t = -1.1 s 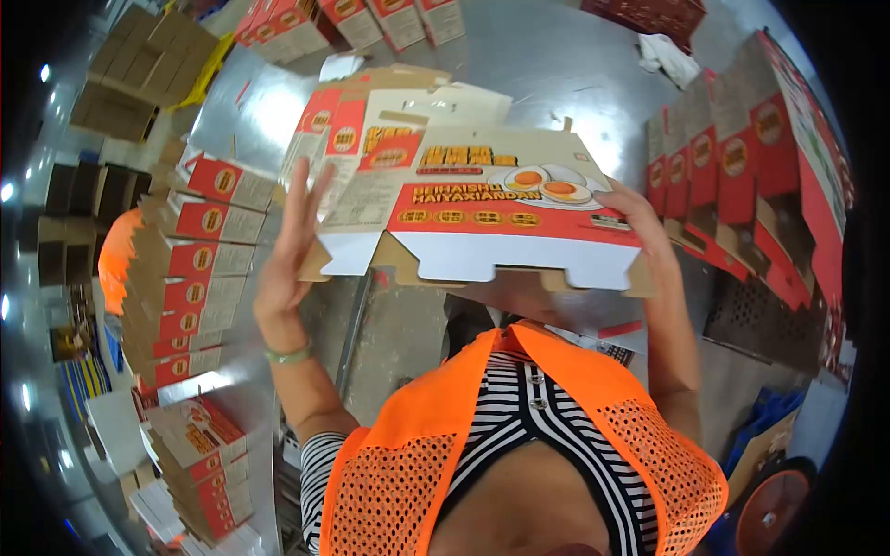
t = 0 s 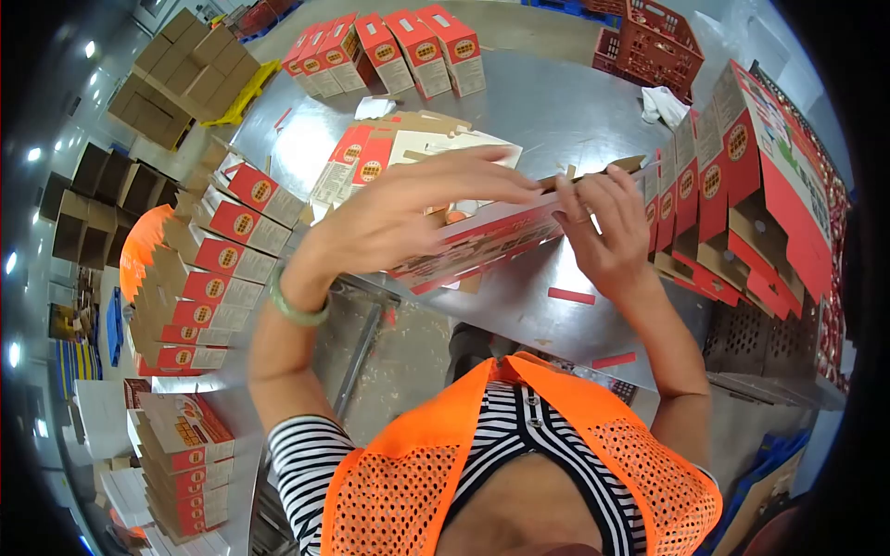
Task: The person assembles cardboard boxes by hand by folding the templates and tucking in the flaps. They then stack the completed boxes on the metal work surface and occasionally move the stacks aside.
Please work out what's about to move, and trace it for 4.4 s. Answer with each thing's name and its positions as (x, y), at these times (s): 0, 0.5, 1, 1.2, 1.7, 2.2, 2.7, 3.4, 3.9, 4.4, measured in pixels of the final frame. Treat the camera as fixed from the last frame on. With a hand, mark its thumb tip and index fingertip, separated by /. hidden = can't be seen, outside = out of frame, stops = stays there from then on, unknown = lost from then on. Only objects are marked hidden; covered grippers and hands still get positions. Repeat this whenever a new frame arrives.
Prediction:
red and cream printed cardboard box: (489, 228) (522, 224) (526, 240) (511, 235) (507, 209) (500, 223) (518, 211) (519, 202) (534, 111) (799, 135)
left hand: (452, 267)/(521, 173) (512, 260)/(528, 198) (454, 264)/(422, 241) (436, 262)/(418, 230) (428, 228)/(425, 216) (425, 212)/(390, 168) (446, 203)/(441, 165) (409, 188)/(373, 138) (317, 168)/(348, 124) (784, 123)/(769, 107)
right hand: (570, 212)/(565, 179) (572, 240)/(574, 222) (621, 245)/(630, 242) (581, 244)/(589, 238) (623, 170)/(604, 156) (577, 202)/(590, 145) (613, 160)/(578, 167) (593, 170)/(583, 143) (631, 264)/(679, 143) unknown

